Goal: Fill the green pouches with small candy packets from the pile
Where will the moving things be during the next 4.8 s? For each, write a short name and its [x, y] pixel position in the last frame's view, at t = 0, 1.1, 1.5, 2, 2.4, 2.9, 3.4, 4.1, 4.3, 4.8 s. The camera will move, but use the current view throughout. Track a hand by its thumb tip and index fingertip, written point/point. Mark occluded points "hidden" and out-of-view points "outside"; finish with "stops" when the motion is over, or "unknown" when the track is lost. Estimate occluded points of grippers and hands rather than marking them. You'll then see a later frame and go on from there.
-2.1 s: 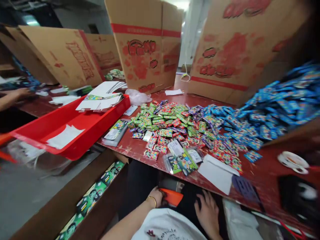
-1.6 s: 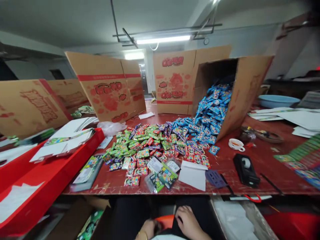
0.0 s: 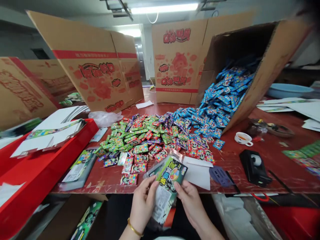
green printed pouch: [166, 187] [155, 192] [131, 215] [124, 203] [118, 205] [126, 205] [141, 204] [141, 199] [142, 200] [147, 200]
small green candy packet: hidden hidden hidden hidden hidden [158, 162] [156, 171] [160, 178] [160, 175] [160, 170]
left hand: [156, 182]/[158, 178] [144, 187]/[149, 184] [120, 191]/[127, 188] [118, 191]/[123, 186] [109, 190]/[117, 186] [127, 185]/[133, 183] [142, 183]/[148, 188] [145, 185]/[151, 187] [146, 183]/[151, 185] [146, 178]/[152, 182]
right hand: [176, 183]/[171, 176] [160, 183]/[157, 178] [141, 217]/[136, 213] [160, 170]/[159, 169] [144, 152]/[138, 147] [160, 164]/[160, 154] [159, 169]/[165, 167] [160, 181]/[161, 172] [160, 177]/[163, 172] [160, 165]/[165, 166]

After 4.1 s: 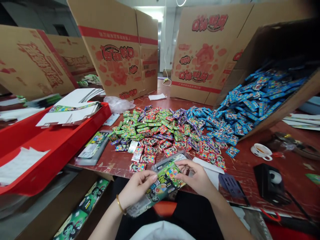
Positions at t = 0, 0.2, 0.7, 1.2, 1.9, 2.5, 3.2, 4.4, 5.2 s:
green printed pouch: [153, 189] [153, 190] [158, 191] [157, 184] [144, 187] [148, 184] [160, 187] [164, 183] [166, 172]
small green candy packet: [173, 173] [173, 170] [173, 165] [175, 159] hidden hidden hidden hidden hidden
small red candy packet: hidden hidden hidden hidden [164, 145] [176, 154] [178, 169] hidden hidden
left hand: [159, 177]/[162, 180] [160, 176]/[163, 178] [160, 171]/[164, 175] [162, 167]/[166, 170] [143, 164]/[148, 166] [152, 164]/[153, 170] [167, 169]/[167, 175] [165, 163]/[168, 168] [161, 157]/[163, 160]
right hand: [174, 176]/[174, 167] [174, 172]/[176, 168] [174, 161]/[178, 162] [177, 159]/[177, 155] [163, 149]/[168, 147] [177, 161]/[178, 146] [178, 161]/[175, 162] [175, 150]/[174, 149] [180, 141]/[180, 141]

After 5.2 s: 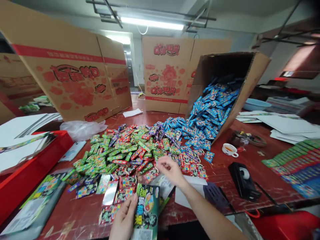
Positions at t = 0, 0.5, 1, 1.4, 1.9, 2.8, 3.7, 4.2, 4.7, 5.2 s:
green printed pouch: [146, 215] [145, 225] [143, 238] outside outside outside outside [142, 239] [170, 230] [176, 225]
small blue candy packet: hidden [190, 143] [183, 147] [172, 172] [153, 192] hidden hidden hidden hidden hidden
white sticker sheet: [190, 191] [190, 191] [190, 191] [190, 191] [190, 191] [190, 191] [190, 191] [190, 191] [190, 191] [193, 197]
right hand: [159, 164]/[159, 164] [189, 141]/[189, 143] [181, 143]/[185, 140] [171, 172]/[174, 171] [153, 192]/[151, 184] [136, 229]/[137, 218] [136, 220]/[137, 217] [177, 194]/[172, 183] [190, 175]/[188, 175] [192, 174]/[190, 170]

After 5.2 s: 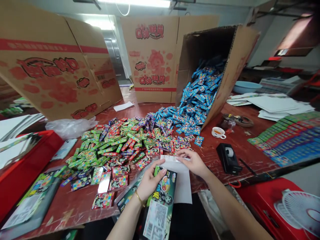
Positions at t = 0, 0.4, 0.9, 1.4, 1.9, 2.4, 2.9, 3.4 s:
green printed pouch: [160, 203] [161, 201] [163, 202] [158, 222] [155, 234] [148, 200] [155, 218] [132, 238]
white sticker sheet: [179, 179] [180, 177] [180, 177] [172, 170] [177, 168] stops
left hand: [166, 170]/[165, 161] [166, 169]/[166, 161] [167, 169]/[166, 162] [158, 182]/[158, 184] [154, 189]/[153, 192] [127, 178]/[120, 171] [161, 239]/[146, 195] [123, 220]/[120, 221]
right hand: [177, 158]/[176, 155] [181, 153]/[181, 153] [181, 157]/[186, 137] [173, 166]/[177, 150] [156, 189]/[158, 169] [163, 204]/[164, 180] [155, 187]/[159, 172] [141, 216]/[149, 194]

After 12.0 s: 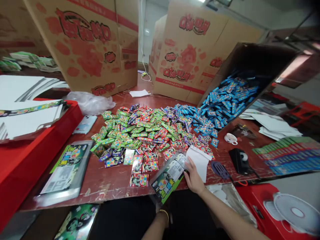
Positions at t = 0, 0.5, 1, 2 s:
stack of green printed pouches: [169, 177] [170, 179] [173, 180] [194, 176]
left hand: [176, 226]/[172, 215] [182, 225]/[178, 212] [186, 233]/[191, 223] [199, 187]/[191, 169]
right hand: [186, 172]/[185, 163] [186, 172]/[185, 162] [189, 175]/[188, 165] [206, 172]/[199, 151]

